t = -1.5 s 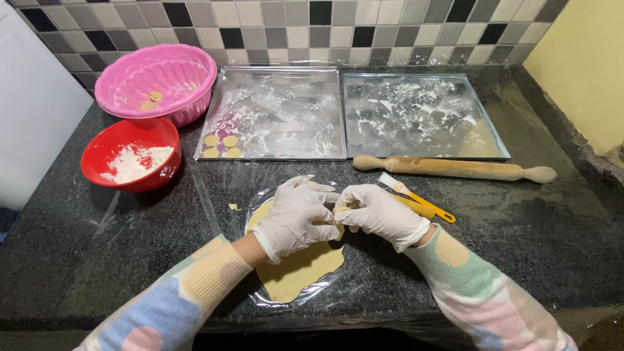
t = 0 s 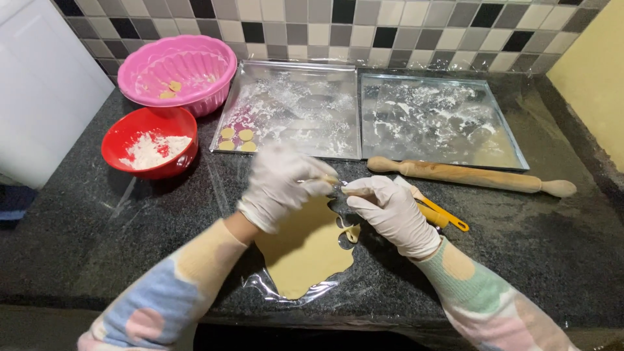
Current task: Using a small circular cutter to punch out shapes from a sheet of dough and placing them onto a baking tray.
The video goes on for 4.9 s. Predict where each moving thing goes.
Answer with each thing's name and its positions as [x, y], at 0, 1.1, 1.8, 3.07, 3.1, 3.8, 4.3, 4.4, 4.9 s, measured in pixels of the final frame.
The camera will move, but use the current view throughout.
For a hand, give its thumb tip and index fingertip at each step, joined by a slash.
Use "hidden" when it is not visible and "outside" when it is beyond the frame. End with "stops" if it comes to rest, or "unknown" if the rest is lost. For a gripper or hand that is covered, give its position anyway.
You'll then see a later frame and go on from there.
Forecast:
rolled dough sheet: [304, 249] [304, 249] [304, 249] [306, 253] [305, 253] [303, 226] [298, 231] stops
small dough round: [331, 180] hidden [268, 145] stops
left hand: [335, 188]/[328, 184] [272, 153]/[265, 147] [314, 212]/[315, 200] [330, 223]/[327, 205] [330, 222]/[327, 203] [290, 172]/[290, 161] [260, 209]/[249, 192] [255, 213]/[248, 200] [247, 193]/[245, 190]
right hand: [345, 196]/[346, 181] [350, 211]/[342, 202] [361, 192]/[364, 180] [358, 195]/[358, 179] [358, 195]/[358, 179] [378, 178]/[376, 166] [379, 178]/[380, 164] [378, 180]/[378, 166] [347, 203]/[339, 193]

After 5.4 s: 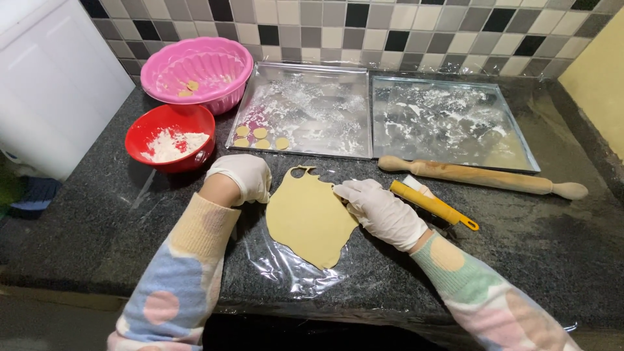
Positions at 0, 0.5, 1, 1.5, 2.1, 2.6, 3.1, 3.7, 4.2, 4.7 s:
small torn dough piece: hidden hidden hidden [357, 189] [358, 193] [358, 202] hidden hidden [356, 197] hidden
left hand: [270, 202]/[267, 195] [296, 181]/[291, 178] [330, 211]/[336, 206] [335, 209]/[340, 205] [356, 195]/[354, 184] [360, 207]/[356, 191] [363, 203]/[360, 186] [366, 194]/[364, 187] [369, 194]/[364, 187] [357, 185]/[355, 186]
right hand: [346, 208]/[332, 188] [345, 202]/[343, 196] [355, 205]/[358, 201] [368, 181]/[363, 176] [352, 195]/[352, 185] [350, 204]/[352, 195] [343, 201]/[347, 185] [353, 194]/[357, 185] [351, 197]/[350, 189] [362, 185]/[358, 184]

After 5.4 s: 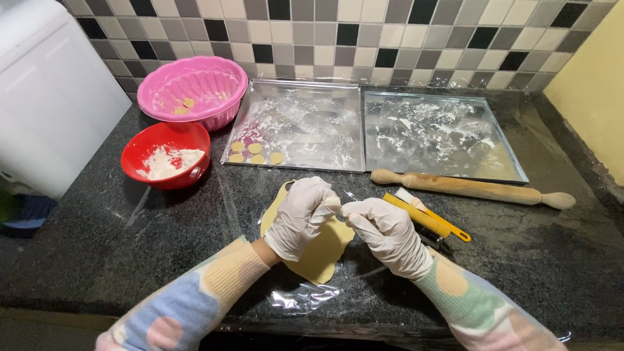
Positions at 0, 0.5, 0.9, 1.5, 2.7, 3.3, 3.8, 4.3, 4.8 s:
small torn dough piece: hidden hidden [343, 205] hidden [345, 206] [338, 207] [340, 200] [307, 190] hidden
left hand: [341, 202]/[335, 212] [341, 205]/[330, 217] [349, 199]/[346, 209] [354, 207]/[349, 204] [351, 204]/[350, 212] [341, 204]/[343, 209] [340, 194]/[340, 205] [307, 189]/[292, 195] [265, 196]/[259, 197]
right hand: [348, 212]/[342, 211] [346, 216]/[342, 214] [347, 215]/[345, 212] [342, 213]/[347, 197] [363, 207]/[360, 187] [356, 208]/[352, 194] [364, 205]/[354, 182] [369, 203]/[369, 173] [367, 200]/[368, 172]

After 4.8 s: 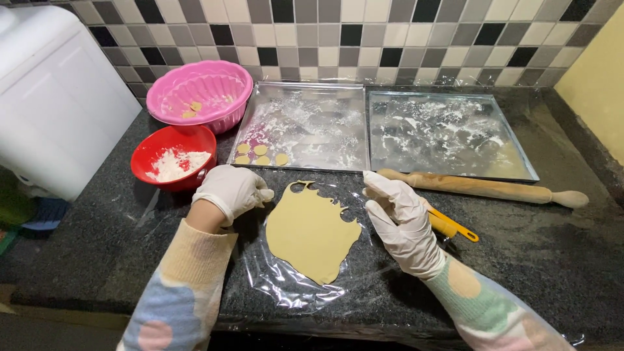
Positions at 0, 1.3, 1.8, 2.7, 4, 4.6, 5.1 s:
yellow-handled metal dough cutter: [441, 228] [407, 209] [374, 220] [368, 223] [362, 230] stops
left hand: [268, 196]/[263, 198] [275, 193]/[268, 192] [326, 230]/[335, 208] [323, 231]/[332, 208] [335, 227]/[338, 214] [337, 240]/[342, 228] [338, 214]/[338, 210]
right hand: [369, 199]/[369, 171] [394, 217]/[398, 197] [366, 226]/[357, 208] [363, 231]/[354, 213] [376, 230]/[375, 223] [369, 236]/[367, 217] [371, 240]/[368, 214]

